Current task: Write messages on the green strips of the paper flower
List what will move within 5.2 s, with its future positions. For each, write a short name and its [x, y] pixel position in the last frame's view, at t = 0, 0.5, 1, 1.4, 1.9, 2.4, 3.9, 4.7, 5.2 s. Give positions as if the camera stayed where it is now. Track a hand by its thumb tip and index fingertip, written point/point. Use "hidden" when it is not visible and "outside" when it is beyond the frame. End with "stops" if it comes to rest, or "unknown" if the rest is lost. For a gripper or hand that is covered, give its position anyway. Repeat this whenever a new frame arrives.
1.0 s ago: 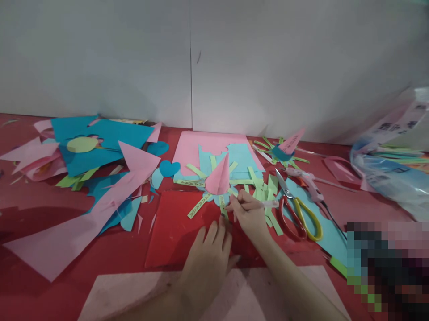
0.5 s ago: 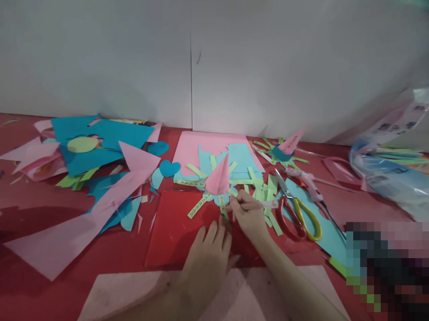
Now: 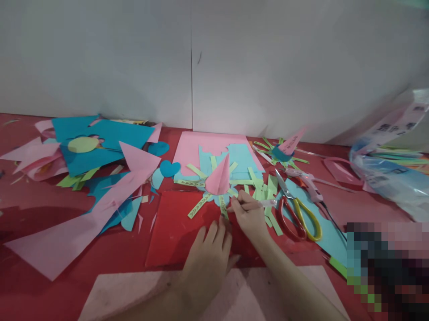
pink pen: [251, 206] [254, 204] [253, 208] [253, 209] [252, 207] [258, 211] [262, 219] stops
left hand: [237, 251]/[229, 230] [235, 252]/[229, 234] [237, 255]/[228, 235] [236, 255]/[228, 236] [236, 255]/[228, 235] [230, 252]/[229, 234] [231, 251]/[228, 236] stops
right hand: [233, 198]/[242, 210] [235, 192]/[238, 208] [231, 198]/[239, 212] [231, 199]/[240, 212] [232, 200]/[240, 213] [238, 200]/[244, 215] [237, 207]/[245, 222] [233, 209]/[243, 226] [234, 209]/[243, 226]

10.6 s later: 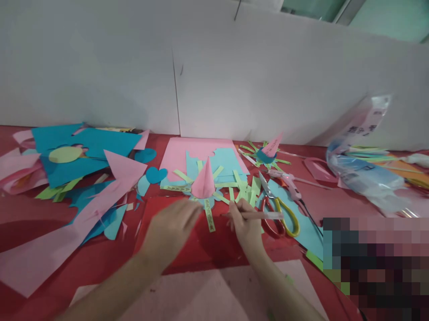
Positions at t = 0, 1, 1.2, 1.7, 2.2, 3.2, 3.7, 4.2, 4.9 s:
pink pen: [252, 215] [272, 206] [270, 205] [256, 210] [248, 213] [242, 216] stops
left hand: [201, 212]/[201, 213] [215, 167]/[220, 161] [214, 164]/[220, 155] [198, 217]/[206, 201] [199, 226]/[211, 216] stops
right hand: [232, 202]/[238, 217] [252, 191]/[256, 206] [249, 192]/[253, 206] [233, 198]/[236, 210] [227, 202]/[231, 215] [223, 207]/[232, 222] stops

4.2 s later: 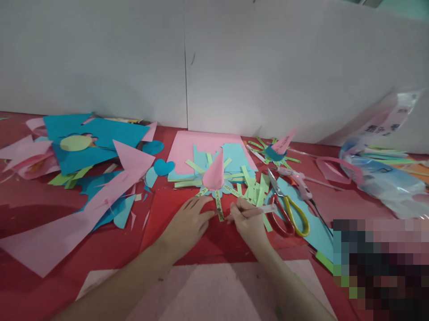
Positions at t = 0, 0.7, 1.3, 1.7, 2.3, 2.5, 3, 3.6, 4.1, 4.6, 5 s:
paper flower with pink cone and green strips: [213, 178] [213, 178] [213, 178] [213, 178] [213, 178] [213, 178] [213, 178] [214, 177] [214, 169] [210, 173] [210, 174]
pink pen: [250, 212] [250, 212] [250, 211] [250, 211] [251, 211] [251, 211] [265, 208] [278, 205] [285, 206] [281, 206] [279, 206]
left hand: [205, 219]/[216, 214] [205, 218]/[217, 214] [205, 218]/[217, 214] [206, 218]/[217, 213] [206, 218]/[218, 214] [206, 218]/[217, 214] [201, 206]/[213, 195] [225, 148]/[227, 149] [227, 133]/[227, 134] [219, 140]/[220, 141] [215, 141]/[218, 137]
right hand: [231, 204]/[240, 217] [229, 204]/[237, 218] [230, 204]/[239, 217] [230, 202]/[238, 218] [231, 202]/[239, 217] [231, 202]/[239, 217] [247, 195]/[251, 210] [258, 191]/[261, 206] [268, 189]/[270, 206] [263, 189]/[265, 205] [261, 189]/[263, 205]

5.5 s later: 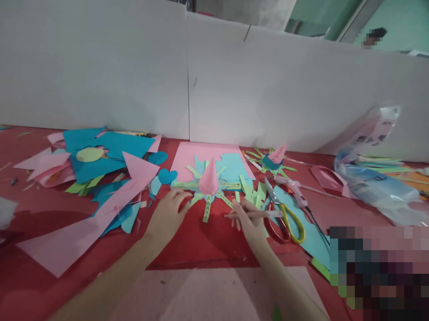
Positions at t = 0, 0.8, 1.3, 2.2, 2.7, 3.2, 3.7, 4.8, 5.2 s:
pink pen: [255, 214] [251, 213] [243, 217] stops
left hand: [191, 201]/[195, 198] [207, 223]/[216, 216] [205, 237]/[216, 230] unknown
right hand: [235, 202]/[239, 216] [234, 200]/[237, 210] [226, 206]/[232, 219] [225, 207]/[232, 221] [222, 210]/[229, 224] stops

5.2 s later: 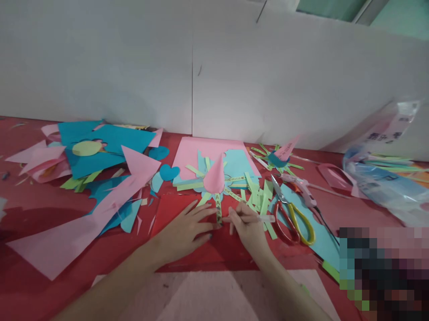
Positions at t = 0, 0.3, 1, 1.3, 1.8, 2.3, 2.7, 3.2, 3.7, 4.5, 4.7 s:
paper flower with pink cone and green strips: [214, 181] [214, 181] [214, 181] [214, 181] [214, 181] [214, 181] [214, 181] [214, 181] [214, 181] [218, 171] [216, 179]
pink pen: [249, 218] [249, 218] [249, 218] [249, 219] [249, 219] [249, 219] [270, 212] [280, 208] [282, 209] [298, 214] [296, 213]
left hand: [210, 235]/[219, 231] [209, 235]/[219, 231] [209, 235]/[219, 232] [209, 235]/[219, 231] [209, 235]/[218, 231] [210, 235]/[220, 230] [210, 225]/[223, 221] [230, 154]/[234, 147] [224, 151]/[228, 146] [231, 134]/[232, 136] [229, 150]/[232, 151]
right hand: [230, 208]/[237, 225] [230, 208]/[238, 222] [231, 208]/[238, 224] [232, 209]/[239, 224] [231, 208]/[237, 225] [231, 208]/[237, 223] [253, 198]/[255, 212] [263, 196]/[267, 209] [263, 195]/[267, 208] [285, 195]/[287, 210] [281, 195]/[283, 210]

